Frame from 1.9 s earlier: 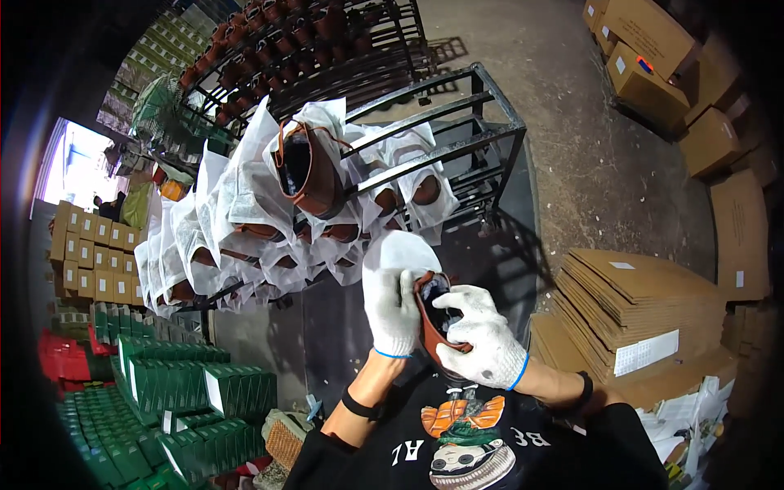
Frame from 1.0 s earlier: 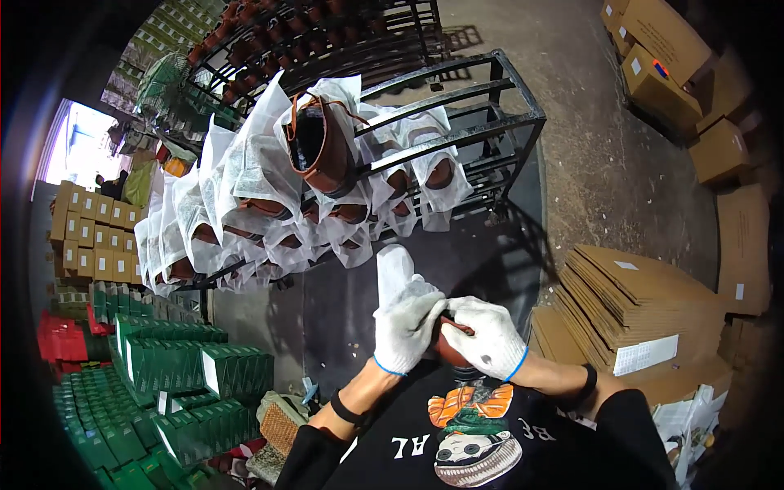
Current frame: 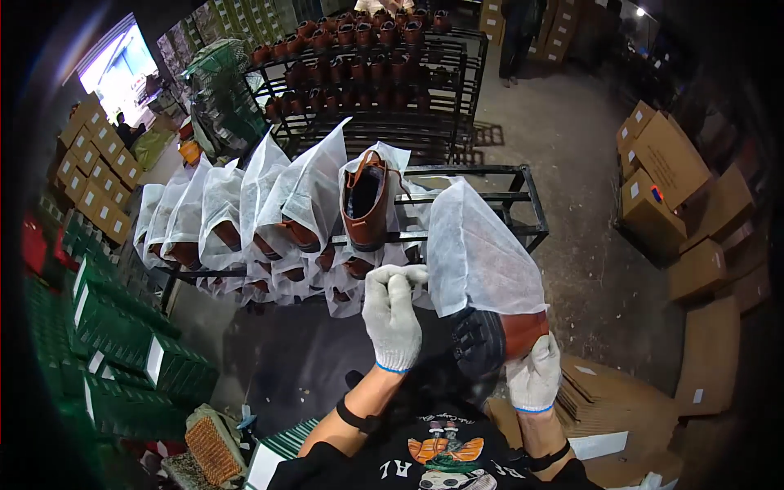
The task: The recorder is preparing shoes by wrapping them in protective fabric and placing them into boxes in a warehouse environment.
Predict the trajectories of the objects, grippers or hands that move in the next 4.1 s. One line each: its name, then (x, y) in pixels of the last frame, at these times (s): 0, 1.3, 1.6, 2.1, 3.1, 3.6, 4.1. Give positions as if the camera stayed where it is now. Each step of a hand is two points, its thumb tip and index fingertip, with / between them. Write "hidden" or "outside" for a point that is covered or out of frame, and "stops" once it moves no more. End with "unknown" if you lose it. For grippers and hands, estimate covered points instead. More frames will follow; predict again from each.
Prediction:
brown shoe in white fabric bag: (484, 282) (462, 190) (438, 176) stops
brown shoe in white fabric bag: (368, 198) (368, 198) (369, 190) (381, 191) (368, 198) (384, 208) (384, 208)
black metal shoe rack: (368, 245) (368, 245) (368, 245) (368, 245) (368, 245) (326, 255) (278, 289)
left hand: (411, 282)/(411, 270) (437, 287)/(436, 280) (354, 183)/(344, 154) (387, 230)/(375, 224) (354, 258)/(353, 238) (246, 305)/(243, 297) (211, 270)/(216, 264)
right hand: (543, 339)/(527, 318) (465, 227)/(472, 221) (394, 169)/(407, 151) (391, 190)/(393, 194) (369, 251)/(375, 221) (464, 240)/(462, 241) (546, 300)/(540, 297)

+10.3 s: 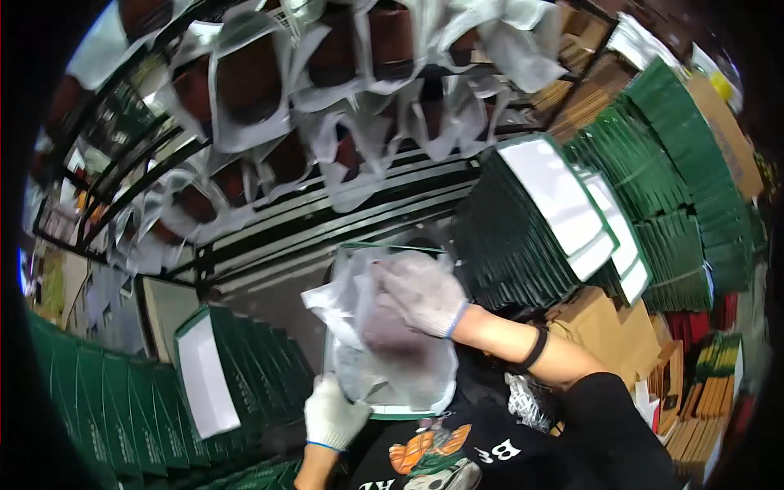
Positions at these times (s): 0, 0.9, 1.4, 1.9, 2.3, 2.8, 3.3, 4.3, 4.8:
brown shoe in white fabric bag: (404, 337) (384, 310) hidden hidden hidden hidden hidden hidden hidden
brown shoe in white fabric bag: (347, 312) (352, 350) hidden hidden hidden hidden hidden hidden hidden
green shoebox with white interior: (390, 343) (376, 350) (412, 358) (414, 335) (412, 339) (418, 336) (430, 337) (406, 325) (495, 179)
shoebox lid with kangaroo picture: (557, 206) (474, 296) (412, 336) (412, 327) (411, 332) (416, 324) (424, 323) (408, 321) (482, 172)
left hand: (364, 404)/(340, 386) (349, 372)/(335, 341) (391, 412)/(360, 363) (402, 404)/(399, 398) (398, 407)/(384, 388) (371, 294)/(352, 260) (379, 313)/(348, 266) (355, 302)/(341, 270) (443, 166)/(383, 81)
right hand: (388, 303)/(385, 274) (539, 303)/(516, 311) (446, 371)/(467, 319) (444, 385)/(478, 335) (450, 387)/(477, 333) (444, 284)/(445, 233) (453, 290)/(459, 237) (442, 290)/(441, 244) (563, 249)/(543, 186)

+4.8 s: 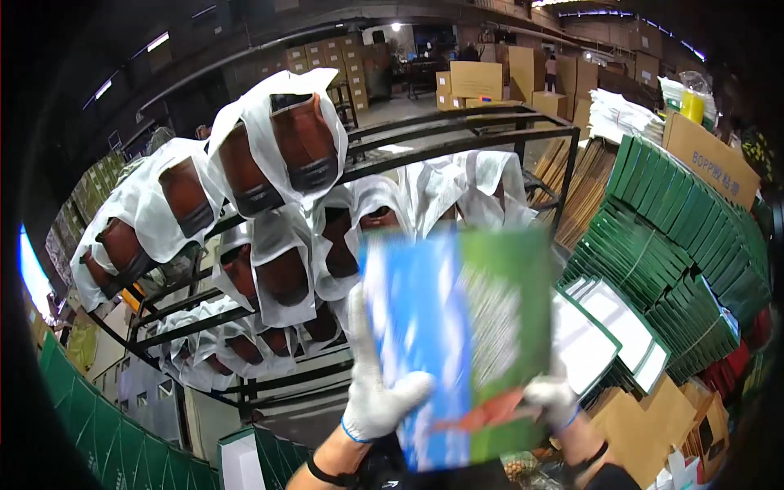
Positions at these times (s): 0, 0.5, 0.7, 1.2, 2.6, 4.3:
brown shoe in white fabric bag: (300, 137) (300, 137) (300, 137) (300, 137) (428, 397) hidden
brown shoe in white fabric bag: (243, 165) (243, 165) (243, 165) (243, 165) (359, 448) hidden
black metal shoe rack: (331, 282) (331, 282) (367, 262) (317, 269) (328, 270) (328, 270)
green shoebox with white interior: (456, 355) (473, 132) (467, 124) stops
shoebox lid with kangaroo picture: (456, 343) (461, 82) (465, 74) stops
green shoebox with white interior: (243, 463) (243, 463) (243, 463) (243, 463) (243, 463) (413, 458)
shoebox lid with kangaroo picture: (582, 343) (582, 343) (582, 343) (582, 343) (582, 343) (418, 466)
left hand: (414, 355)/(373, 291) (438, 72)/(433, 85) (402, 131)/(396, 126) (402, 152)/(399, 156) (356, 449)/(361, 437) outside/(367, 478)
right hand: (531, 387)/(516, 337) (521, 77)/(508, 93) (533, 124)/(537, 129) (533, 117)/(532, 118) (473, 480)/(467, 435) (456, 489)/(472, 449)

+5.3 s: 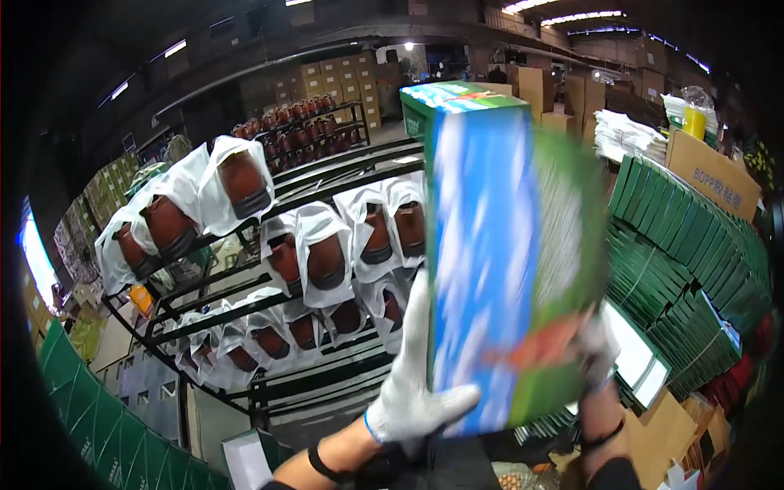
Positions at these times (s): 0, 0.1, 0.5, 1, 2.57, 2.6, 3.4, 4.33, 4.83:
brown shoe in white fabric bag: (239, 181) (239, 181) (239, 181) (170, 208) (420, 463) (418, 463) (437, 459) hidden hidden
brown shoe in white fabric bag: (169, 218) (169, 218) (169, 218) (129, 241) (394, 480) (399, 483) outside hidden hidden
green shoebox with white interior: (502, 276) (463, 149) (445, 99) (433, 93) stops
shoebox lid with kangaroo picture: (517, 263) (473, 130) (433, 64) stops
green shoebox with white interior: (247, 462) (247, 462) (247, 462) outside (397, 482) (397, 482) (407, 462) (408, 481) (460, 62)
shoebox lid with kangaroo picture: (513, 346) (513, 346) (513, 346) (513, 346) (513, 346) (513, 346) (540, 329) (408, 472) (454, 29)
left hand: (468, 374)/(416, 274) (439, 205)/(373, 127) (449, 109)/(408, 102) (284, 475)/(264, 471) (379, 438)/(354, 429) (384, 441)/(355, 432) (426, 433)/(412, 418) (368, 442)/(362, 428) (432, 39)/(383, 16)
right hand: (560, 309)/(542, 317) (550, 125)/(530, 124) (530, 55)/(519, 63) (146, 216)/(154, 193) (424, 458)/(416, 441) (419, 455)/(414, 440) (541, 359)/(549, 351) (441, 448)/(449, 414) (551, 20)/(532, 25)

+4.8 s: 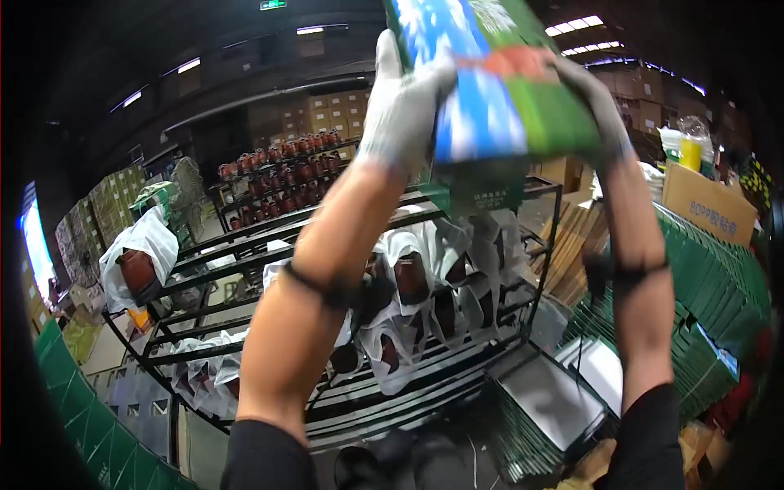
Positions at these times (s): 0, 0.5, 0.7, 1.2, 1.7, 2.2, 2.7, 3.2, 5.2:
brown shoe in white fabric bag: (138, 263) (138, 263) (138, 263) (171, 260) (440, 300) (436, 467) (393, 487) outside hidden
brown shoe in white fabric bag: (90, 312) (90, 312) (90, 312) (107, 289) (355, 286) outside outside outside hidden
green shoebox with white interior: (496, 110) (349, 114) stops
shoebox lid with kangaroo picture: (490, 73) (359, 82) stops
green shoebox with white interior: outside outside outside outside (307, 462) outside outside outside (490, 44)
left hand: (469, 90)/(421, 59) (390, 285)/(369, 239) (286, 443)/(258, 428) outside outside (360, 454)/(356, 446) (350, 468)/(340, 449) (442, 465)/(435, 443) (432, 39)/(417, 19)
right hand: (584, 64)/(565, 70) (456, 177)/(460, 149) (214, 289)/(199, 242) (132, 249)/(149, 237) (488, 281)/(485, 256) (433, 488)/(422, 460) (338, 468)/(332, 455) (568, 416)/(559, 398) (517, 35)/(520, 32)

